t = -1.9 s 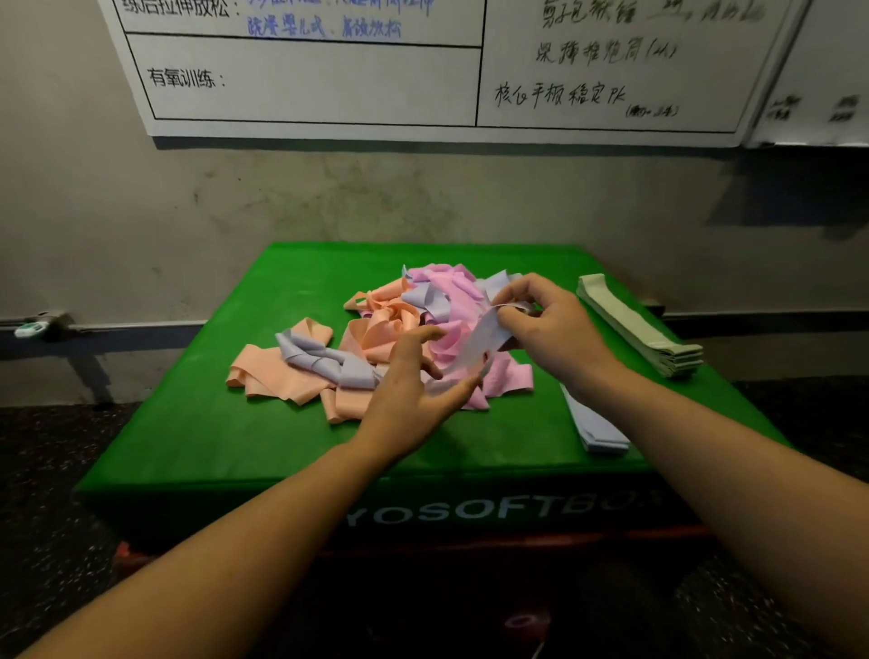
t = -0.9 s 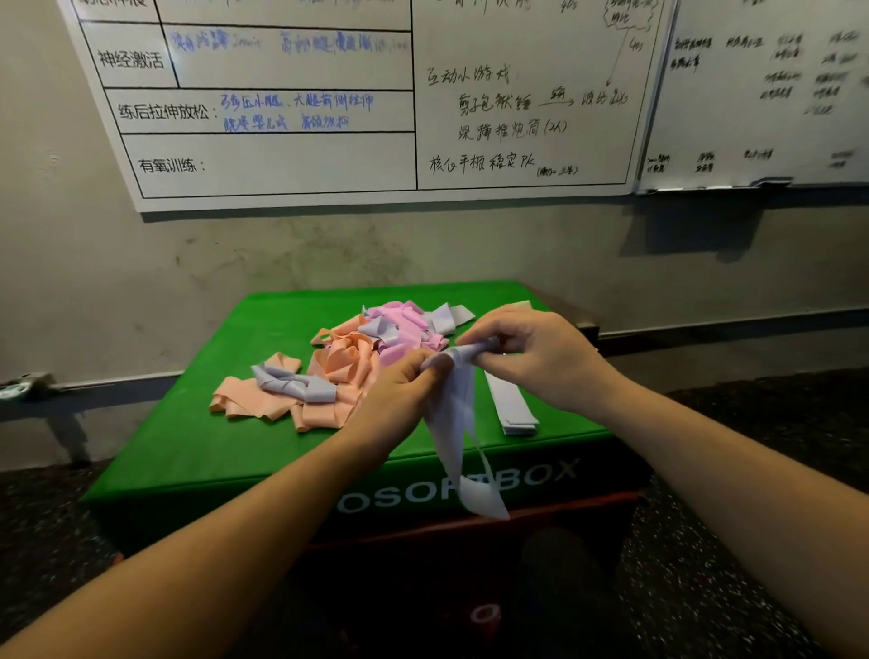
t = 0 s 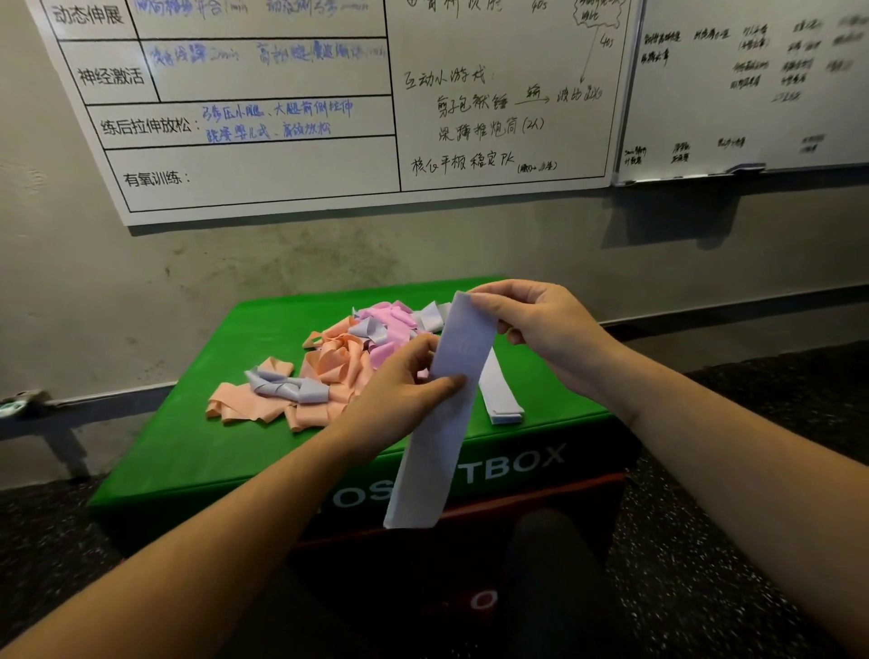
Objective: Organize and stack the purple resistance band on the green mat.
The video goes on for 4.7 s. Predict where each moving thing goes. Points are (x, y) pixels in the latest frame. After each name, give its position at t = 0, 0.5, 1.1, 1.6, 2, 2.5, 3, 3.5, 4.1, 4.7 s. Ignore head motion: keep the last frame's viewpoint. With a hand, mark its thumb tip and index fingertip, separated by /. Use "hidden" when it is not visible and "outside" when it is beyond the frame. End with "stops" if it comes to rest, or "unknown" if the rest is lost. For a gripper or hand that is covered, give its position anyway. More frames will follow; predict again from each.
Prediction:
light purple resistance band: (440, 410) (478, 394) (471, 374) (483, 376) (499, 374) (492, 377) (478, 356) stops
left hand: (463, 376)/(462, 359) (476, 333)/(490, 323) (430, 323)/(437, 320) (440, 335)/(438, 328) (468, 338)/(466, 324) (476, 340)/(470, 324) (469, 338)/(464, 324) (382, 374)/(390, 365) (287, 410)/(284, 403) (293, 406)/(280, 387)
right hand: (474, 300)/(468, 301) (485, 290)/(477, 299) (512, 415)/(502, 376) (551, 441)/(526, 420) (536, 430)/(530, 420) (512, 408)/(505, 406) (501, 393)/(498, 394) (432, 387)/(425, 385) (325, 382)/(317, 382) (309, 377)/(306, 382)

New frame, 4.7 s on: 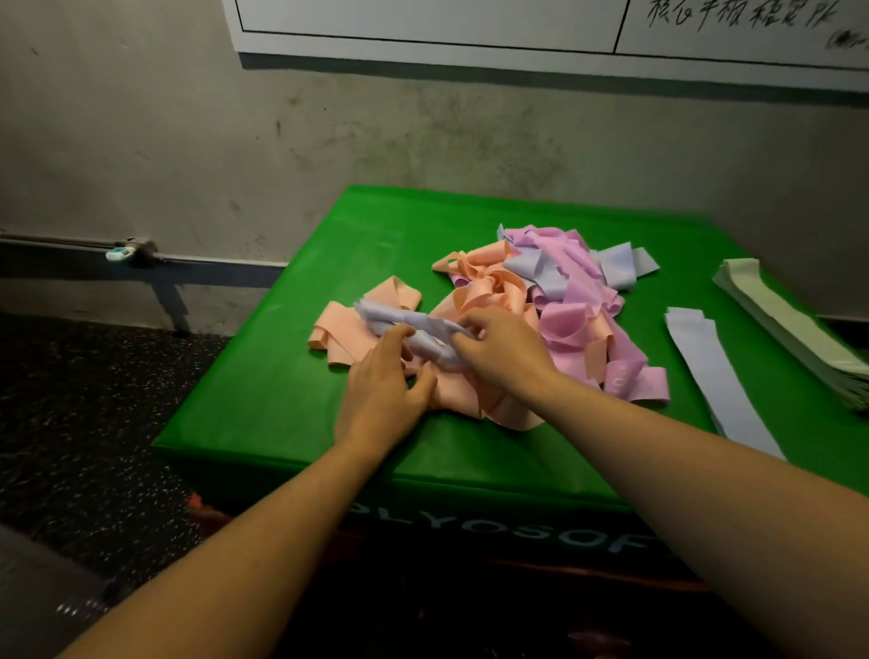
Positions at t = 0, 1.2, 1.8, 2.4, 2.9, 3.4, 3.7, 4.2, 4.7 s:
light purple resistance band: (414, 330) (681, 457) outside outside outside outside outside outside outside
left hand: (429, 367)/(415, 336) (694, 452)/(679, 420) (830, 572)/outside outside outside outside outside unknown
right hand: (457, 330)/(450, 335) (743, 419)/(768, 407) outside outside unknown

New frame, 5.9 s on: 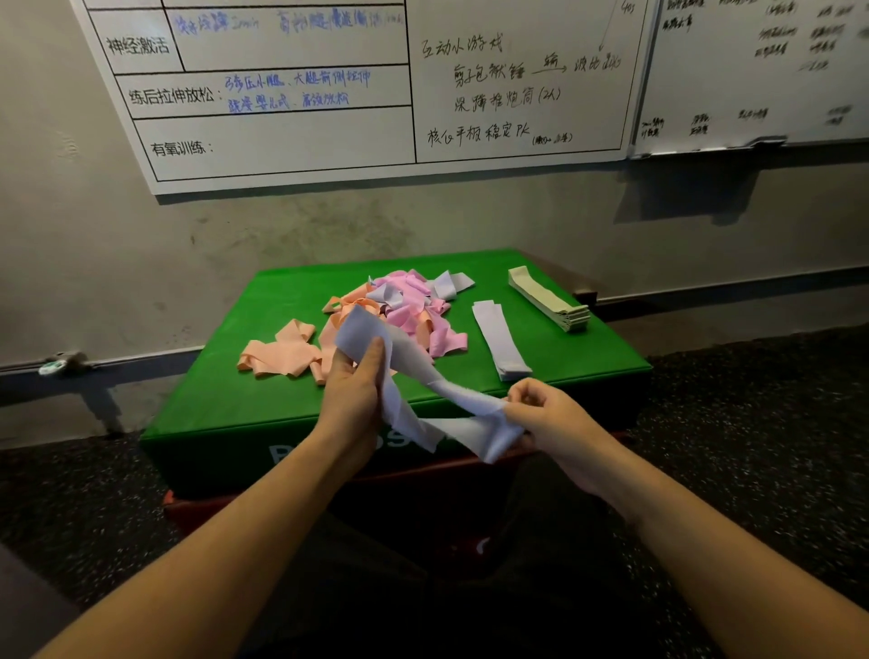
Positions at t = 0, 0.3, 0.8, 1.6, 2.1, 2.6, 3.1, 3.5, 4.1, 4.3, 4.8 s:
light purple resistance band: (429, 389) (401, 399) (445, 409) (426, 393) (437, 392) (430, 390) (438, 396) (448, 389) (463, 360) (466, 354) (470, 344)
left hand: (382, 340)/(375, 328) (393, 334)/(393, 328) (403, 338)/(396, 323) (369, 327)/(364, 315) (397, 327)/(393, 319) (391, 333)/(387, 324) (394, 325)/(390, 324) (393, 328)/(384, 315) (422, 307)/(419, 297) (417, 301)/(414, 292) (433, 293)/(430, 284)
right hand: (493, 418)/(506, 413) (468, 415)/(463, 386) (454, 427)/(469, 425) (485, 453)/(479, 436) (487, 434)/(515, 428) (481, 437)/(469, 430) (485, 449)/(479, 447) (525, 400)/(496, 414) (510, 417)/(500, 410) (518, 409)/(502, 390) (499, 391)/(497, 400)

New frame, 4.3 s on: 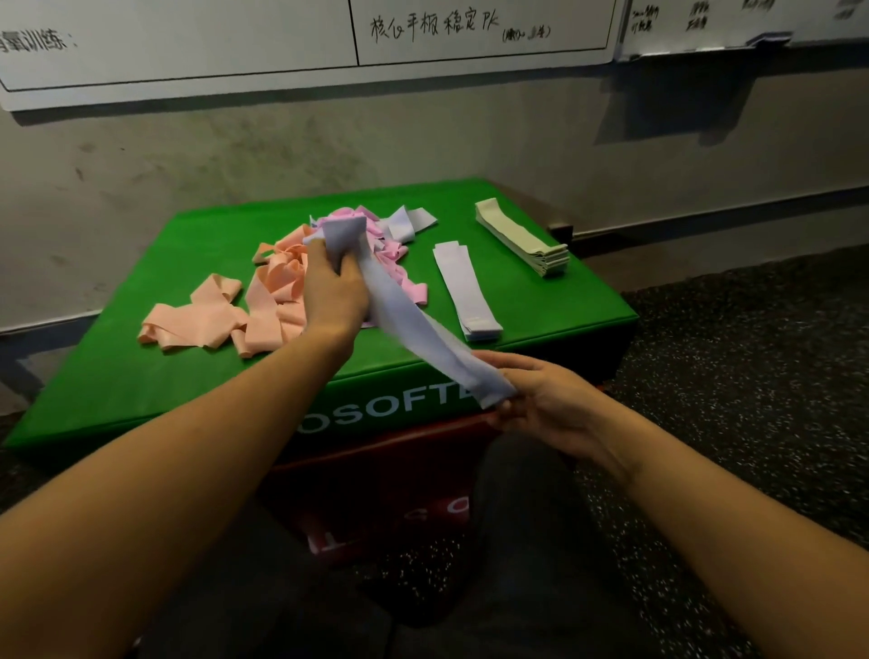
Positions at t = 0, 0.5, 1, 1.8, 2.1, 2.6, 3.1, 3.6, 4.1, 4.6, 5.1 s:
light purple resistance band: (413, 323) (420, 303) (440, 262) (472, 264) (470, 277) (466, 301) stops
light purple resistance band: (325, 238) (325, 238) (325, 238) (325, 238) (325, 238) (325, 238) (325, 238) (325, 238) (322, 245) (343, 210) (383, 223)
left hand: (352, 249)/(347, 236) (376, 236)/(373, 224) (396, 211)/(383, 206) (451, 229)/(443, 229) (451, 244)/(442, 241) (441, 237)/(436, 224) (373, 261)/(379, 255) (334, 289)/(333, 264) (328, 286)/(318, 253) (328, 279)/(309, 253) (332, 279)/(330, 273)
right hand: (483, 389)/(463, 363) (459, 366)/(458, 374) (485, 318)/(483, 305) (489, 303)/(483, 300) (478, 326)/(472, 319) (476, 322)/(476, 311) (428, 303)/(425, 303) (361, 243)/(348, 242) (331, 251)/(338, 255) (354, 198)/(352, 204) (392, 185)/(394, 198)

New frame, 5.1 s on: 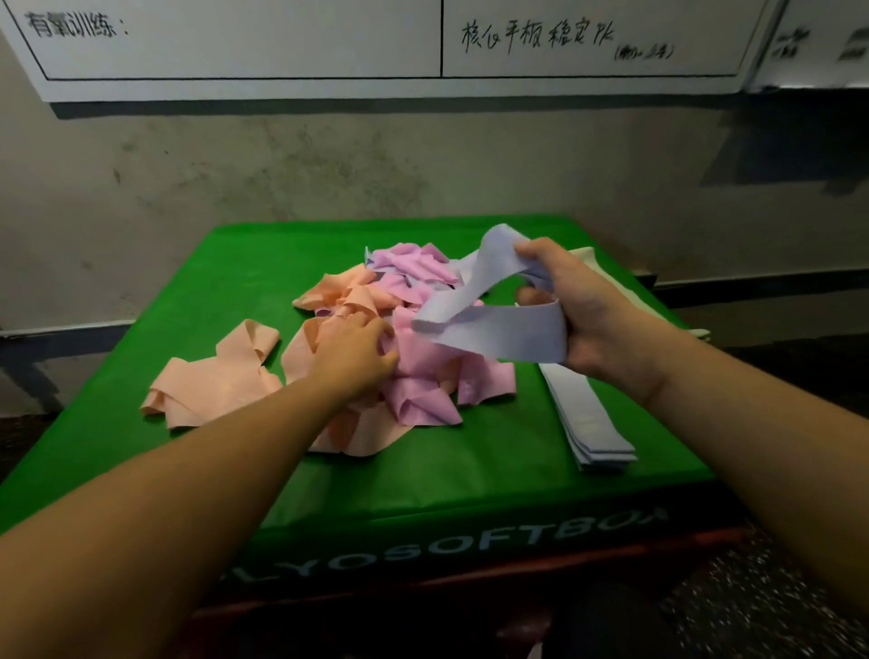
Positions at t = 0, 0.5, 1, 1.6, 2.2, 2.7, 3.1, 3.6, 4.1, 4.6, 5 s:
light purple resistance band: (492, 302) (529, 371) (524, 389) (600, 636) outside outside outside (604, 521) (551, 497) (547, 475) (594, 407)
left hand: (396, 348)/(393, 337) (472, 340)/(482, 327) (488, 324)/(522, 311) (561, 428)/(570, 425) (600, 465)/(538, 473) (695, 524)/(684, 447) (658, 425)/(665, 379) (537, 371)/(531, 343) (442, 363)/(446, 336) (454, 342)/(467, 328) (519, 320)/(520, 305)
right hand: (513, 250)/(514, 270) (501, 316)/(497, 324) (550, 357)/(545, 299) (631, 407)/(607, 405) (674, 481)/(685, 504) (766, 424)/(773, 460) (755, 415)/(732, 450) (621, 531)/(625, 535) (636, 583)/(636, 557) (654, 602)/(623, 566) (698, 520)/(666, 481)

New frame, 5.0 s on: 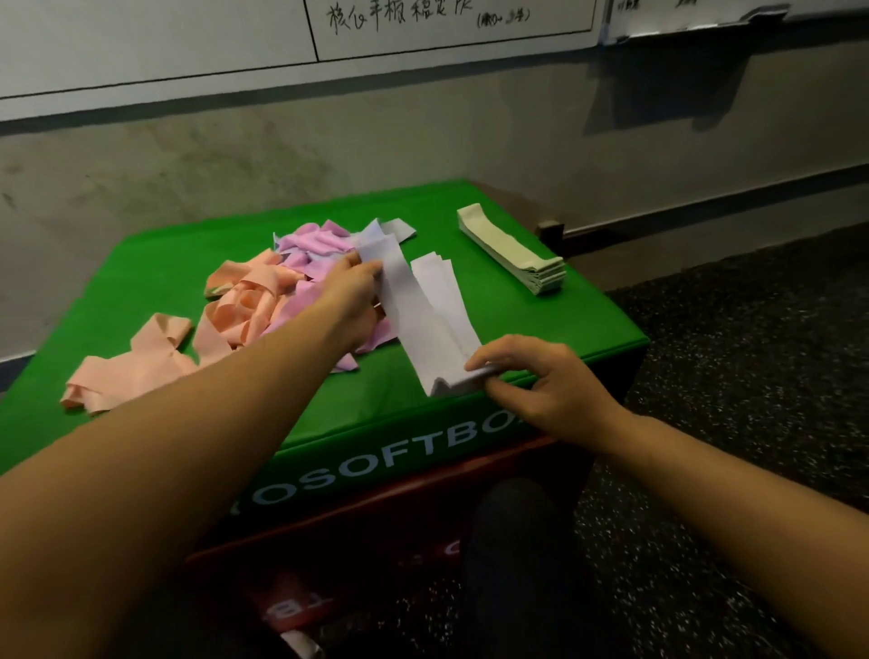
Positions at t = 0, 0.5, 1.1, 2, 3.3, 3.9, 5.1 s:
light purple resistance band: (418, 319) (455, 296) (449, 324) (467, 345) stops
light purple resistance band: hidden (339, 261) (339, 261) (339, 261) (362, 267) (380, 264) (263, 400)
left hand: (382, 268)/(383, 256) (421, 248)/(421, 232) (423, 262)/(424, 250) (361, 297)/(353, 280) (341, 287)/(329, 250) (332, 285)/(347, 260) (261, 282)/(260, 275)
right hand: (483, 381)/(461, 360) (510, 333)/(502, 325) (478, 367)/(475, 361) (419, 282)/(407, 278) (355, 254)/(366, 258) (373, 245)/(373, 246) (323, 330)/(317, 298)

